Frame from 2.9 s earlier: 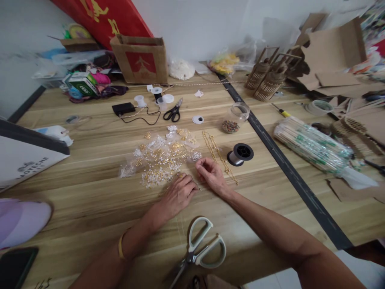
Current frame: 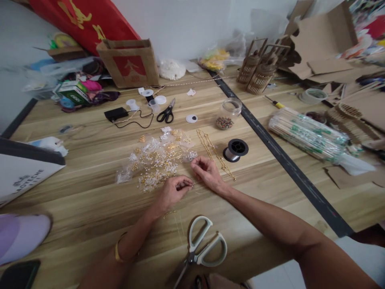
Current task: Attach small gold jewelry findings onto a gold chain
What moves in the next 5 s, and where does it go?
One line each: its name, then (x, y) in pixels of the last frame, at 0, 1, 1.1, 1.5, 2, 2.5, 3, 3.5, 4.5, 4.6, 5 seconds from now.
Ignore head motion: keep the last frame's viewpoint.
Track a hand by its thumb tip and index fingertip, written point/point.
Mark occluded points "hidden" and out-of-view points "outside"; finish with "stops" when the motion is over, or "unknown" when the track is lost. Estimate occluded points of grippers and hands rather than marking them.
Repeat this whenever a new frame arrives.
thin gold beaded chain: (196, 187) (194, 187) (193, 188) (189, 191) (183, 195) (180, 196) stops
small gold finding: hidden hidden hidden hidden hidden hidden hidden hidden (163, 169) (168, 172) (177, 178)
left hand: (191, 188)/(193, 186) (193, 190)/(196, 193) (193, 192)/(196, 195) (189, 197)/(194, 197) (182, 183)/(181, 186) (147, 167)/(153, 166) (157, 165)/(160, 167) (159, 167)/(160, 169) (161, 172)/(164, 172) (166, 175)/(168, 175) (175, 181)/(178, 181)
right hand: (191, 165)/(193, 168) (190, 167)/(193, 170) (189, 168)/(192, 170) (187, 174)/(189, 177) (186, 174)/(189, 177) (186, 175)/(189, 177) (185, 175)/(189, 178) (185, 174)/(189, 178) (185, 174)/(188, 177) (186, 174)/(188, 178) (186, 178)/(188, 181)

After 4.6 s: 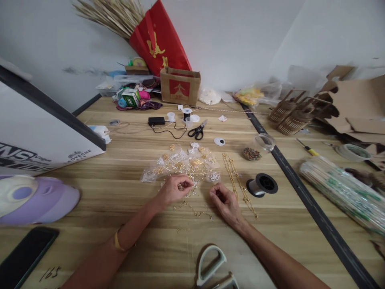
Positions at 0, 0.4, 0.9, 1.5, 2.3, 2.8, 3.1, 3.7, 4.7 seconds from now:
small gold finding: (192, 185) (201, 194) stops
left hand: (190, 187)/(193, 188) (199, 196)/(201, 197) (201, 198)/(202, 197) (203, 198)/(205, 200) (203, 198)/(206, 200) (202, 198)/(204, 200) (202, 198)/(204, 200) (203, 200)/(206, 202) (200, 198)/(204, 198)
right hand: (211, 193)/(211, 197) (211, 197)/(212, 200) (210, 202)/(209, 206) stops

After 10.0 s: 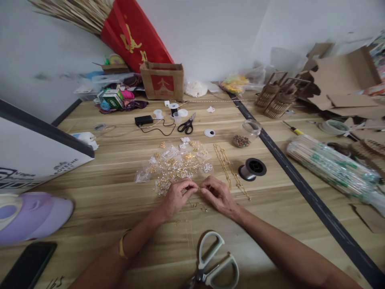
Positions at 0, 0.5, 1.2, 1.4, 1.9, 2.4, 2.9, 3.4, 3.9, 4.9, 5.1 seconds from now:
small gold finding: hidden hidden hidden hidden hidden hidden hidden hidden (179, 172) (194, 186) (197, 188)
left hand: (198, 188)/(198, 192) (197, 188)/(198, 191) (197, 191)/(197, 195) (196, 190)/(197, 194) (190, 185)/(192, 188) (173, 173)/(175, 173) (175, 173)/(175, 175) (175, 172)/(175, 174) (179, 174)/(178, 175) (197, 188)/(195, 188) (197, 189)/(195, 189)

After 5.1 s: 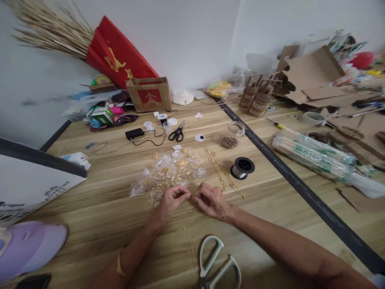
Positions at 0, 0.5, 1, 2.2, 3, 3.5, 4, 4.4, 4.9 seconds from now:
left hand: (191, 195)/(189, 196) (190, 195)/(189, 196) (190, 196)/(190, 197) (191, 198)/(191, 199) (191, 198)/(191, 198) (186, 194)/(187, 191) (187, 204)/(187, 209) (189, 204)/(188, 210) (188, 197)/(185, 196)

